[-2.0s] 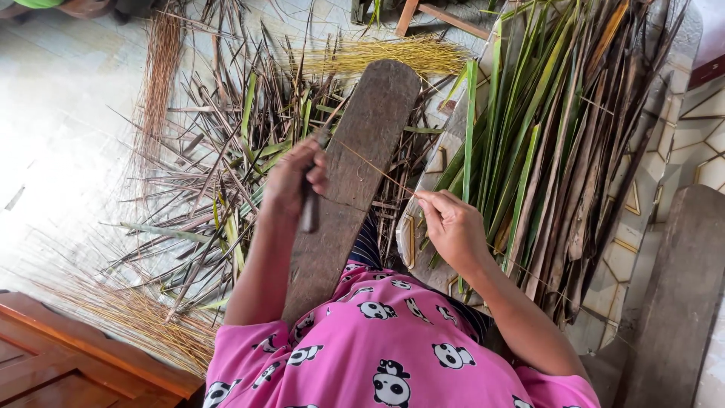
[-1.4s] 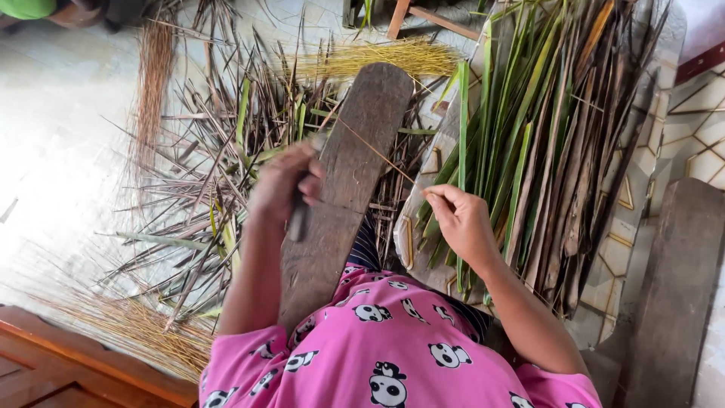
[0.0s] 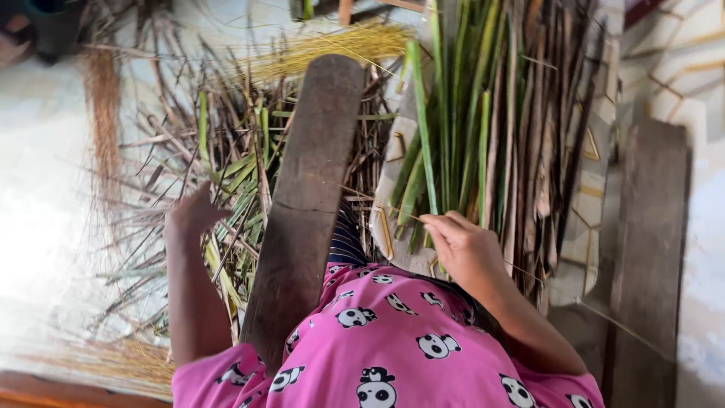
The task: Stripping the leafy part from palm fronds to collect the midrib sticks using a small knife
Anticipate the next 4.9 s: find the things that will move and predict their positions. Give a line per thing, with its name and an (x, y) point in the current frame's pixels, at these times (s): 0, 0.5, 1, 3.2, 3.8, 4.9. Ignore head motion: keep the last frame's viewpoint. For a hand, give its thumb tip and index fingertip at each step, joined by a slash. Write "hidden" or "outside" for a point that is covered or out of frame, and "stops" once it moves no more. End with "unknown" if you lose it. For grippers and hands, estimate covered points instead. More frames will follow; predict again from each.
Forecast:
small knife with wooden handle: hidden (170, 232) hidden hidden (326, 174) (329, 178)
thin golden midrib stick: (487, 254) (509, 274) (518, 264) hidden hidden hidden
dry tan palm leaflet: hidden hidden hidden hidden (570, 177) (557, 183)
left hand: (235, 210)/(209, 180) (195, 206)/(194, 181) (354, 233)/(353, 200) unknown
right hand: (430, 228)/(421, 223) (434, 247)/(426, 231) (425, 246)/(416, 227) (570, 254)/(569, 247) (549, 256)/(553, 257) (565, 262)/(573, 243)

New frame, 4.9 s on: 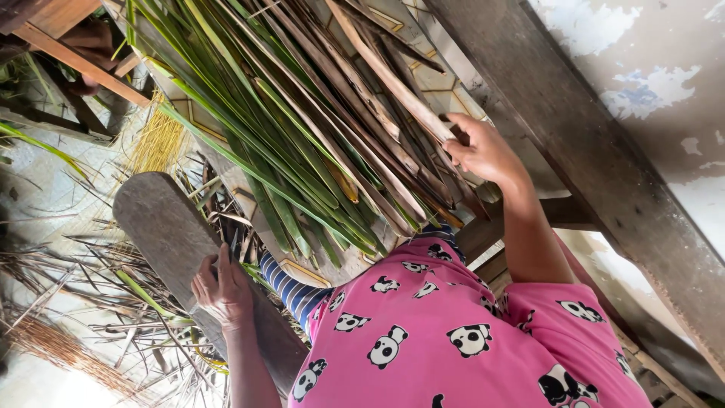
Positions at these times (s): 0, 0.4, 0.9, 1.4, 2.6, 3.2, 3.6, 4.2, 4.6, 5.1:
dry tan palm leaflet: (391, 79) (388, 70) (401, 65) (397, 73) (356, 39) (369, 36) (374, 50) (363, 61) (363, 61) (356, 63)
right hand: (451, 145)/(445, 120) (445, 150)/(438, 150) (473, 153)/(450, 145) (466, 165)/(456, 151) (431, 95)/(423, 82) (460, 96)/(448, 92) (456, 117)/(450, 107) (392, 153)/(396, 142) (401, 146)/(399, 131) (426, 133)/(404, 117)

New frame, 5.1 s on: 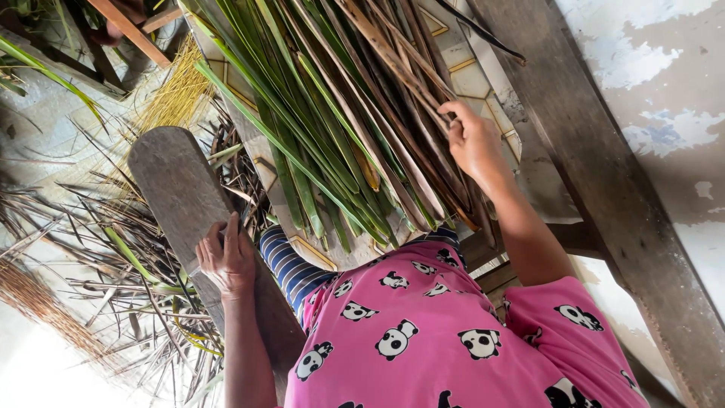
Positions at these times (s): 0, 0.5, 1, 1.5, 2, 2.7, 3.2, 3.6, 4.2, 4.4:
dry tan palm leaflet: (402, 54) (434, 51) hidden hidden hidden hidden hidden hidden hidden hidden
bunch of dry brown palm leaflets: (374, 108) (374, 108) (374, 108) (374, 108) (392, 116) (426, 115) (412, 119) stops
long pale brown palm leaflet: hidden hidden hidden hidden hidden (429, 73) (452, 72) (465, 67) (473, 56) (475, 54)
right hand: (457, 134)/(439, 115) (486, 115)/(477, 101) (463, 118)/(468, 104) (425, 143)/(437, 112) (417, 157)/(414, 119) (453, 129)/(448, 103) (461, 131)/(458, 119) (466, 122)/(470, 121) (479, 121)/(474, 124) (481, 121)/(474, 122)

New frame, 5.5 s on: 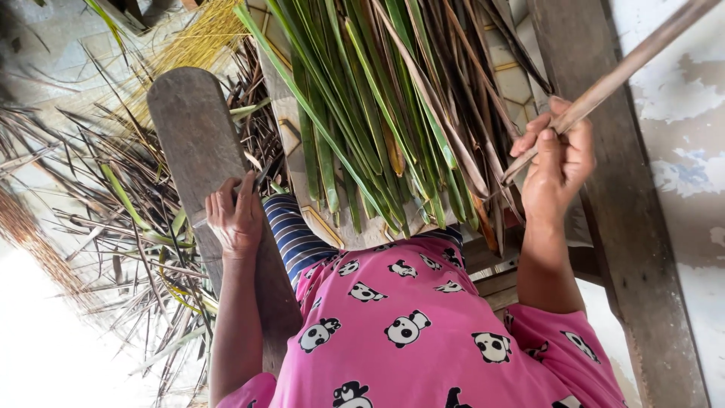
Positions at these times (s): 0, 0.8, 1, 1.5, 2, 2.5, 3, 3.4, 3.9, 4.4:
small knife with wooden handle: (232, 201) (412, 205) (417, 205) (406, 205) (353, 221) (264, 273) (253, 287) (245, 286) (244, 283) (250, 282)
long pale brown palm leaflet: (651, 48) (580, 186) (559, 162) (585, 142) (336, 35) (161, 187) (73, 231) (61, 223) (70, 218) (124, 212)
left hand: (243, 186)/(253, 174) (443, 207)/(442, 190) (439, 206)/(441, 200) (423, 205)/(429, 192) (361, 208)/(367, 177) (261, 244)/(275, 243) (235, 267)/(223, 241) (224, 265)/(212, 241) (224, 265)/(215, 243) (232, 262)/(220, 237)
right hand: (545, 126)/(550, 106) (507, 192)/(522, 165) (521, 173)/(528, 146) (626, 129)/(604, 137) (441, 184)/(436, 187) (371, 224)/(365, 217) (247, 224)/(258, 232) (219, 226)/(230, 235) (210, 224)/(218, 227) (225, 217)/(231, 222)

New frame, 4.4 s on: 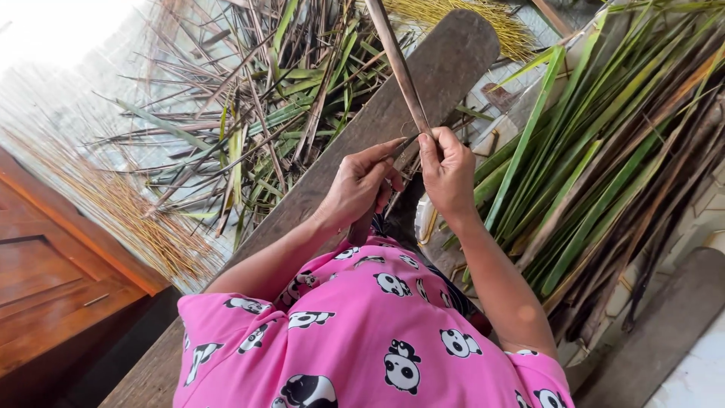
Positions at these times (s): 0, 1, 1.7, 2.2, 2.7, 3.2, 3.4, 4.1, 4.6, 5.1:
small knife with wooden handle: (377, 187) (379, 183) (291, 90) (253, 49) (220, 36) (431, 178) (437, 186) (399, 173) (366, 162) (401, 207)
long pale brown palm leaflet: (393, 51) (367, 54) (345, 88) (383, 116) (391, 152) (380, 126) (372, 121) (349, 108) (375, 69) hidden
thin brown midrib stick: hidden hidden hidden hidden hidden hidden hidden (686, 206) (477, 192) (412, 121)
left hand: (390, 163)/(406, 142) (401, 155)/(408, 142) (297, 54)/(300, 45) (258, 10)/outside outside (456, 193)/(461, 165) (462, 197)/(466, 173) (414, 181)/(418, 189) (391, 117)/(398, 134) (431, 186)/(439, 179)
right hand: (425, 137)/(419, 144) (416, 164)/(420, 165) (464, 228)/(464, 222) (531, 271)/(535, 264) (555, 273)/(562, 251) (493, 193)/(474, 194) (488, 193)/(480, 196) (664, 209)/(649, 210) (487, 206)/(479, 198) (445, 194)/(440, 194)

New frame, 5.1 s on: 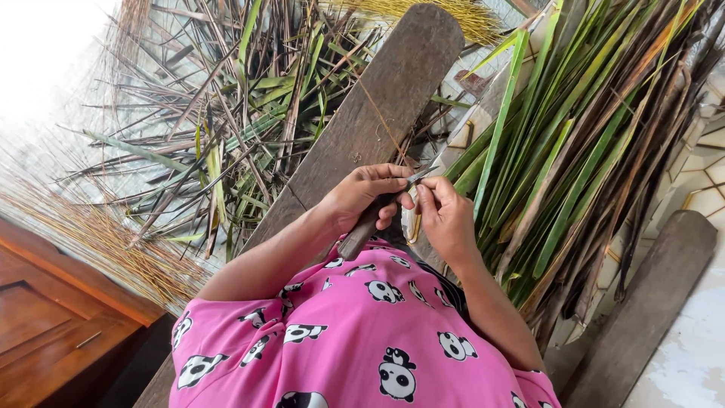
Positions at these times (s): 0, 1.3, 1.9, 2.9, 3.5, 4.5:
small knife with wooden handle: (379, 206) (236, 104) (365, 209) (350, 185) (281, 120) (405, 234)
thin brown midrib stick: (379, 119) (512, 223) (414, 122) (355, 93) (382, 162) (486, 136)
left hand: (406, 182)/(414, 174) (232, 65)/(236, 50) (391, 182)/(406, 165) (363, 151)/(373, 136) (282, 87)/(290, 66) (437, 222)/(452, 210)
right hand: (421, 188)/(416, 189) (594, 286)/(592, 280) (451, 203)/(440, 203) (399, 197)/(392, 201) (484, 264)/(471, 269) (514, 260)/(501, 256)

